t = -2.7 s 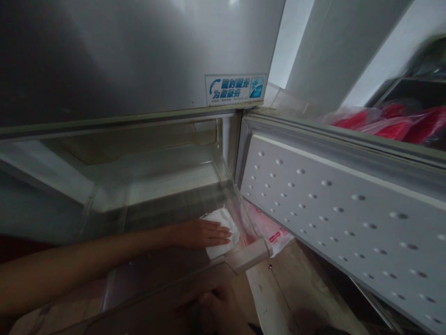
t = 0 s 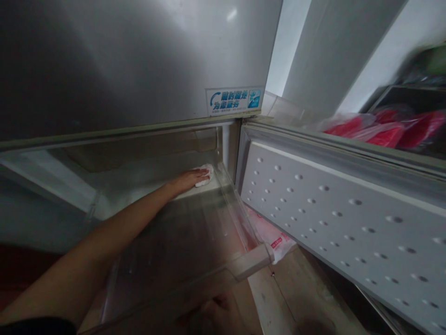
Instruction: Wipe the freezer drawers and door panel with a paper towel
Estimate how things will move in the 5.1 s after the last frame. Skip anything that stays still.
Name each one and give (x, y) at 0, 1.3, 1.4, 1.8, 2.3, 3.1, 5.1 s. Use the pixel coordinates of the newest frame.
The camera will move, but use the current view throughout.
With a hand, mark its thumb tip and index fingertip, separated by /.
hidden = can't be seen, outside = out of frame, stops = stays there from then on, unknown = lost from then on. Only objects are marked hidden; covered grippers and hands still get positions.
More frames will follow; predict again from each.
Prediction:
white paper towel: (203, 175) (207, 204) (203, 195) (195, 180) (207, 221) (196, 182) (207, 203)
left hand: (198, 179)/(210, 179) (200, 209)/(213, 212) (197, 199)/(209, 201) (188, 188)/(204, 183) (197, 230)/(215, 227) (193, 188)/(204, 187) (200, 212)/(214, 211)
right hand: (196, 306)/(186, 310) (196, 309)/(184, 298) (195, 309)/(182, 301) (195, 308)/(178, 308) (196, 306)/(185, 304) (200, 308)/(193, 293) (196, 308)/(189, 300)

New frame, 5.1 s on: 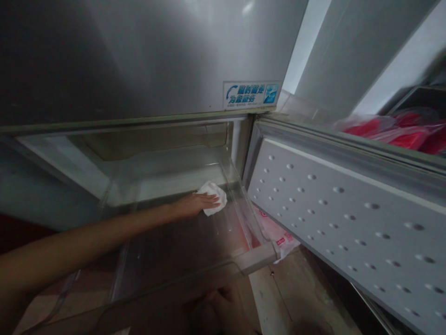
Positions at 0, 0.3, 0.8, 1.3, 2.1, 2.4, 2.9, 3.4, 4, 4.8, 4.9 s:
white paper towel: (213, 198) (223, 237) (210, 242) (202, 213) (197, 176) (199, 192) (202, 232) (197, 175) (196, 183) (220, 234) (227, 226)
left hand: (205, 206)/(220, 207) (214, 252)/(229, 258) (201, 256)/(219, 268) (193, 222)/(209, 228) (191, 183)/(205, 179) (192, 202)/(207, 198) (193, 244)/(210, 251) (192, 181)/(203, 183) (190, 194)/(205, 187) (211, 246)/(228, 252) (218, 239)/(233, 242)
right hand: (201, 297)/(193, 289) (200, 297)/(193, 292) (202, 295)/(194, 291) (203, 298)/(195, 294) (201, 294)/(191, 301) (202, 293)/(190, 302) (200, 298)/(193, 293) (202, 297)/(200, 286) (201, 293)/(191, 300) (202, 297)/(194, 300) (202, 297)/(193, 303)

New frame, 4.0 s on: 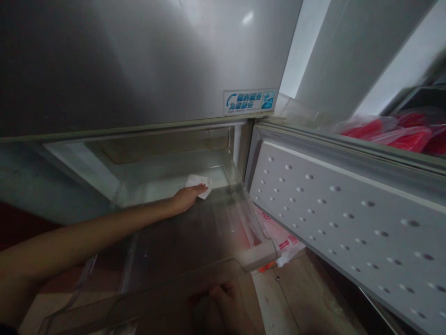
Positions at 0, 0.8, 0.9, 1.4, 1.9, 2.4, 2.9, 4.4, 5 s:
white paper towel: (199, 185) (222, 235) (229, 227) (214, 241) (202, 188) (199, 182) (206, 243) (195, 181) (223, 239)
left hand: (194, 195)/(208, 189) (214, 246)/(230, 252) (221, 239)/(235, 242) (204, 256)/(222, 264) (196, 197)/(208, 198) (194, 190)/(207, 189) (197, 253)/(214, 259) (188, 189)/(201, 184) (217, 251)/(232, 259)
right hand: (204, 289)/(195, 295) (205, 294)/(198, 296) (205, 293)/(196, 299) (205, 294)/(198, 295) (205, 293)/(197, 290) (205, 294)/(198, 286) unknown

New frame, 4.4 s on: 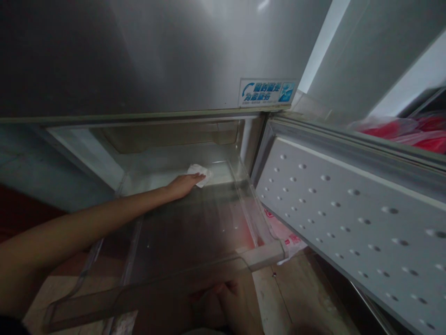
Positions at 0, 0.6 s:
white paper towel: (199, 175) (227, 235)
left hand: (192, 183)/(205, 178) (220, 247)/(235, 256)

